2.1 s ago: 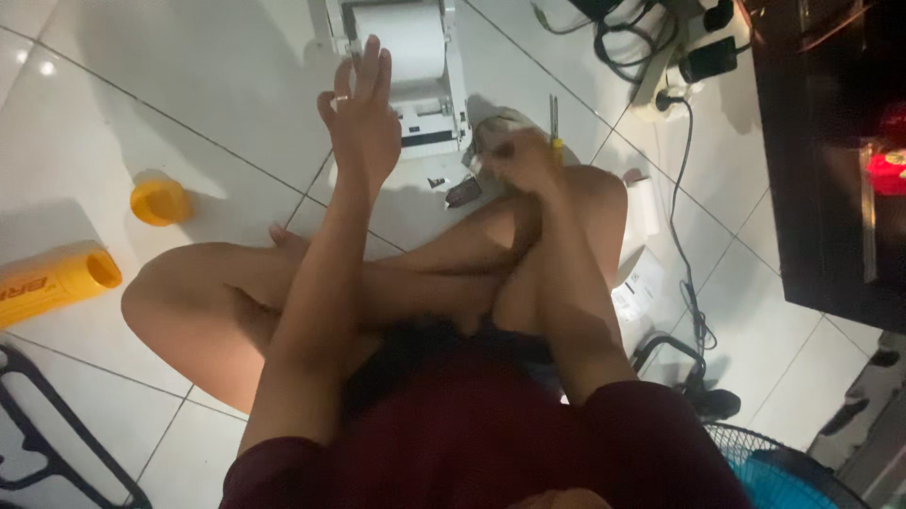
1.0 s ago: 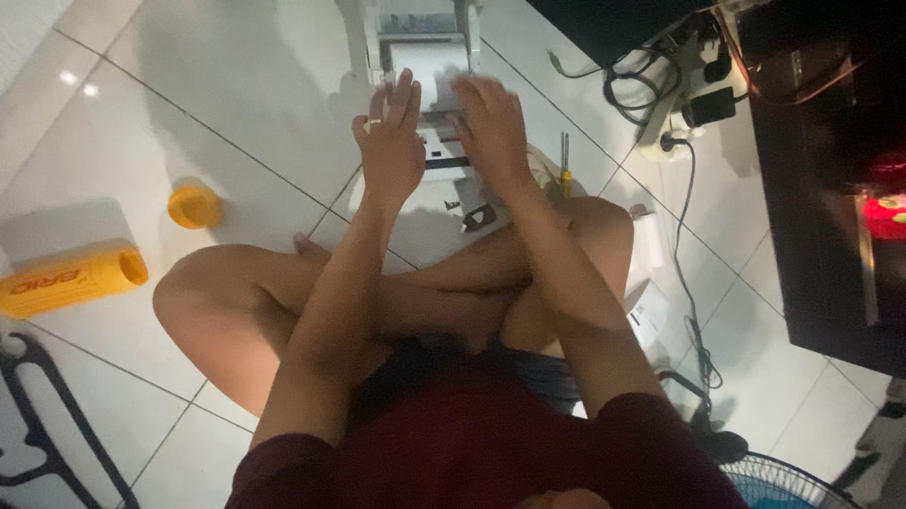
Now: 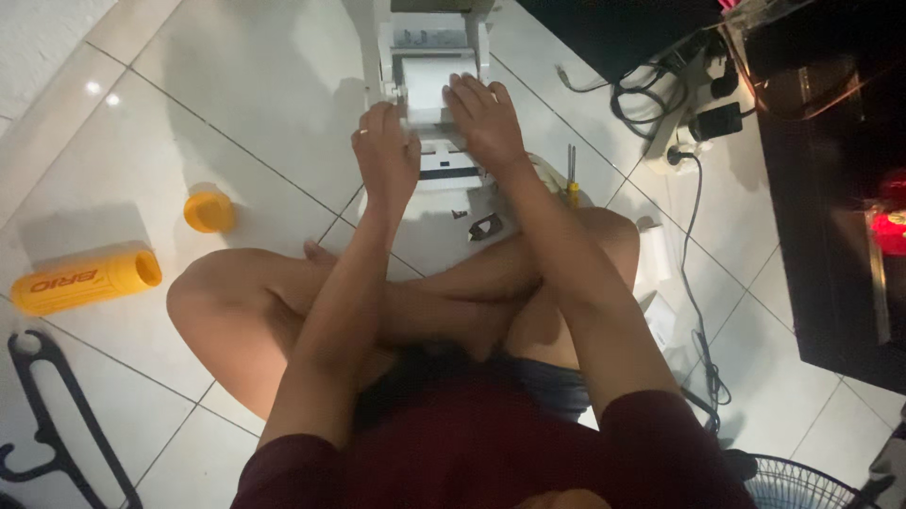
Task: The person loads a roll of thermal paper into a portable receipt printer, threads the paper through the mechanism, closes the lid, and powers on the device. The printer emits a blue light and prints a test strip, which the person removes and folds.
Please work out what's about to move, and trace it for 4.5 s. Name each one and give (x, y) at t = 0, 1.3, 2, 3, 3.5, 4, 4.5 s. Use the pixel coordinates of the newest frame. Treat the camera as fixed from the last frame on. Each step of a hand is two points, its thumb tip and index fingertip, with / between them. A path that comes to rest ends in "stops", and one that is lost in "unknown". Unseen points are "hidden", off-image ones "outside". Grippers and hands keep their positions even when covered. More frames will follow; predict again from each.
white thermal paper roll: (436, 86) (441, 75) (437, 75) (437, 75) stops
left hand: (414, 137)/(403, 106) (423, 152)/(419, 133) (425, 154)/(424, 142) (420, 151)/(424, 145) (417, 156)/(420, 157) (419, 162)/(420, 163) (418, 163)/(420, 163)
right hand: (461, 115)/(450, 87) (458, 148)/(450, 127) (459, 154)/(446, 138) (452, 161)/(448, 144) (450, 165)/(447, 144) (450, 169)/(447, 157) (451, 168)/(447, 152)

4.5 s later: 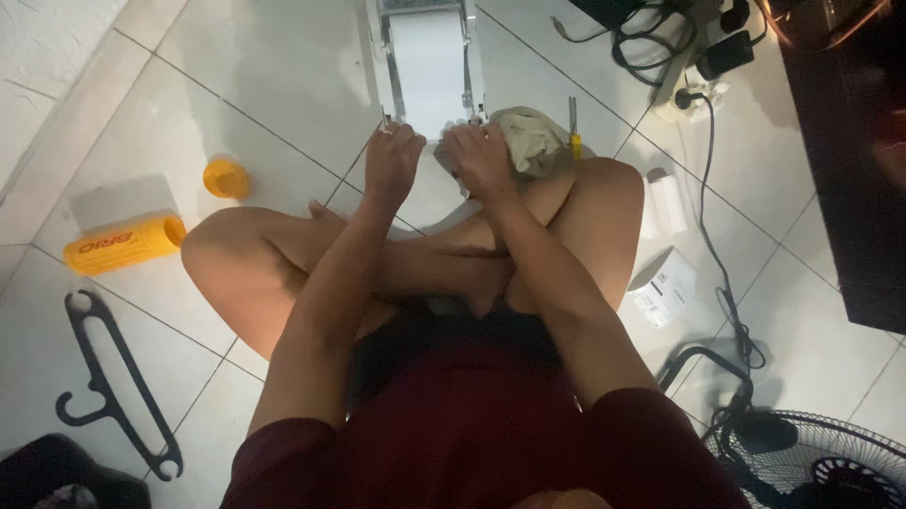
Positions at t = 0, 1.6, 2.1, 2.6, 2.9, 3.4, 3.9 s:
white thermal printer: (428, 71) (428, 44) (431, 26) (420, 49) (427, 45) stops
left hand: (417, 145)/(419, 144) outside outside (375, 70)/(379, 46) (385, 113)/(375, 98) (391, 136)/(391, 113) (392, 137)/(398, 113)

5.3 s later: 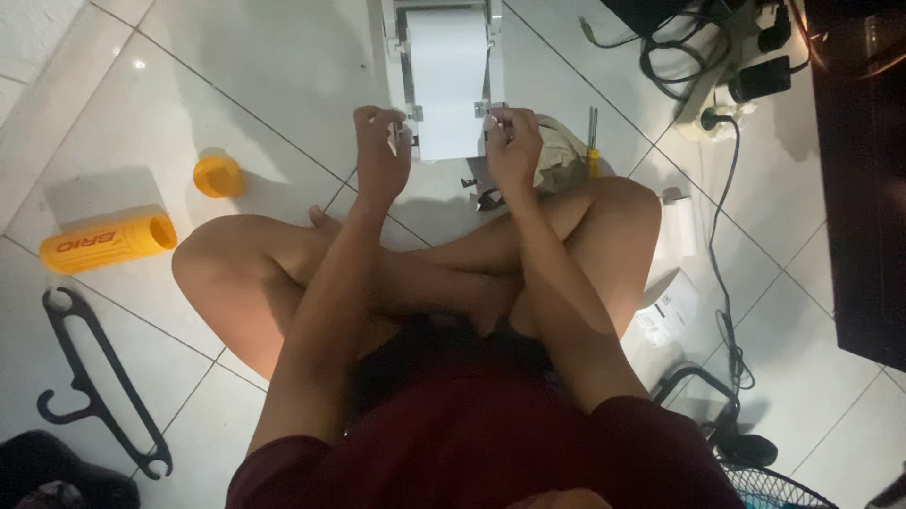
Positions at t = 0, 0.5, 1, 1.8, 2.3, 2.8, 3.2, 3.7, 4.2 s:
left hand: (405, 130)/(400, 115) outside (388, 39)/(377, 22) (406, 148)/(409, 124) stops

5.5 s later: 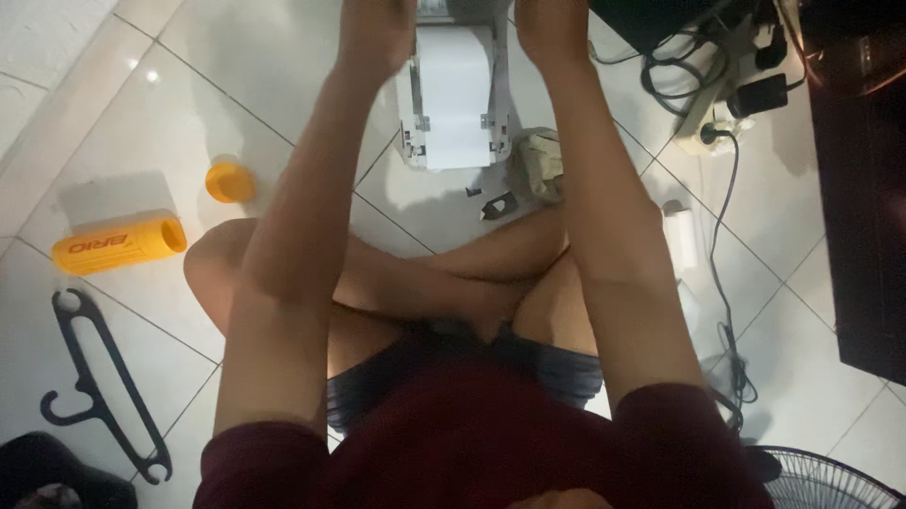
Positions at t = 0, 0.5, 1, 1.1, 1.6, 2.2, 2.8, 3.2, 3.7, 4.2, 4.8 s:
white thermal printer: (454, 82) (463, 74) (461, 92) (461, 91) (461, 91) (461, 91) (458, 85) (455, 88) (461, 101) (441, 98) (433, 81)
left hand: outside (421, 133)/(402, 94) (416, 156)/(409, 143) (415, 156)/(406, 143) (418, 158)/(405, 145) (428, 158)/(402, 155) (424, 158)/(416, 159) (425, 156)/(405, 146) (431, 163)/(415, 140) (425, 164)/(389, 154) (412, 135)/(362, 113)
right hand: outside/(526, 3) (523, 113)/(536, 80) (508, 163)/(524, 129) (508, 162)/(525, 130) (510, 157)/(525, 132) (522, 147)/(521, 146) (518, 146)/(519, 146) (504, 147)/(512, 147) (506, 150)/(517, 142) (482, 163)/(495, 148) (437, 163)/(470, 146)

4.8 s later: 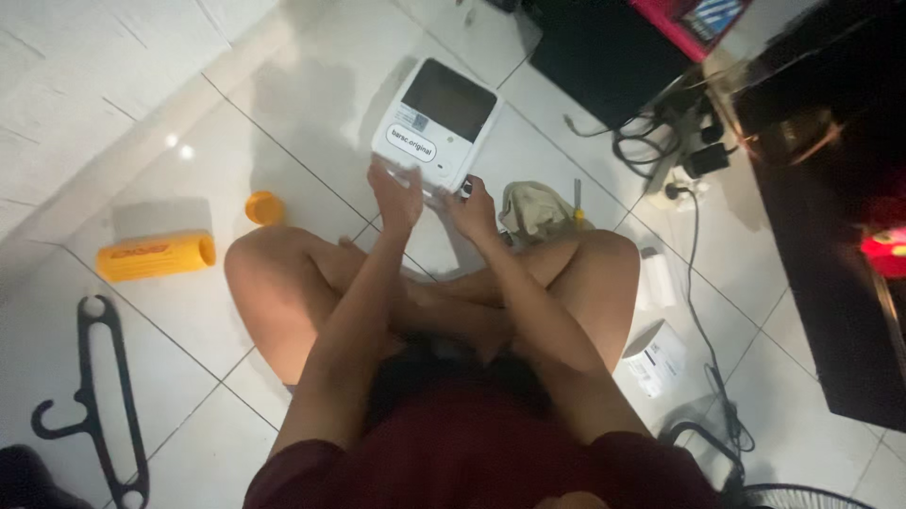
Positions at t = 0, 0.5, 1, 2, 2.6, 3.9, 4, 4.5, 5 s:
white thermal printer: (436, 126) (421, 147) (430, 136) (372, 22) (399, 62) (418, 23) (419, 20) (405, 3) (407, 9)
left hand: (419, 168)/(376, 151) (399, 157)/(365, 121) (414, 179)/(383, 175) (334, 35)/(301, 39) (366, 58)/(324, 76) (387, 51)/(354, 51) (409, 50)/(345, 26) (393, 16)/outside (399, 23)/(334, 0)
right hand: (441, 191)/(467, 179) (463, 149)/(481, 101) (460, 128)/(499, 96) (430, 33)/(461, 18) (482, 77)/(487, 79) (464, 8)/outside (460, 19)/outside (441, 42)/outside outside/(464, 1)

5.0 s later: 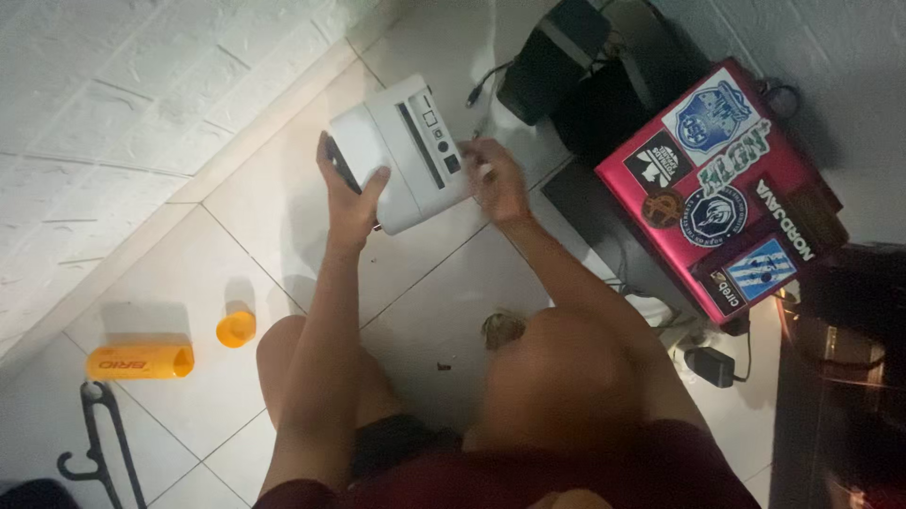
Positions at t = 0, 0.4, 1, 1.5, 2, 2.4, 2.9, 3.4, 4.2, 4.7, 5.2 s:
white thermal printer: (399, 154) (399, 144) (411, 133) (411, 133) (412, 134) (412, 134) (412, 133) (412, 132) (409, 135) (413, 134) (416, 133)
white USB cable: (483, 119) (478, 114) (498, 67) (500, 66) (498, 60) (497, 55) (495, 50) (486, 51) (482, 72) (487, 65) (502, 64)
left hand: (385, 172)/(325, 133) (441, 206)/(358, 140) (460, 186)/(369, 132) stops
right hand: (482, 141)/(469, 141) (477, 123)/(486, 130) (486, 73)/(473, 80) (479, 76)/(474, 93) (476, 83)/(465, 74) (478, 83)/(470, 73) (487, 76)/(471, 68) (461, 87)/(459, 76) (445, 107)/(442, 99) (446, 107)/(444, 104) (491, 94)/(487, 90)

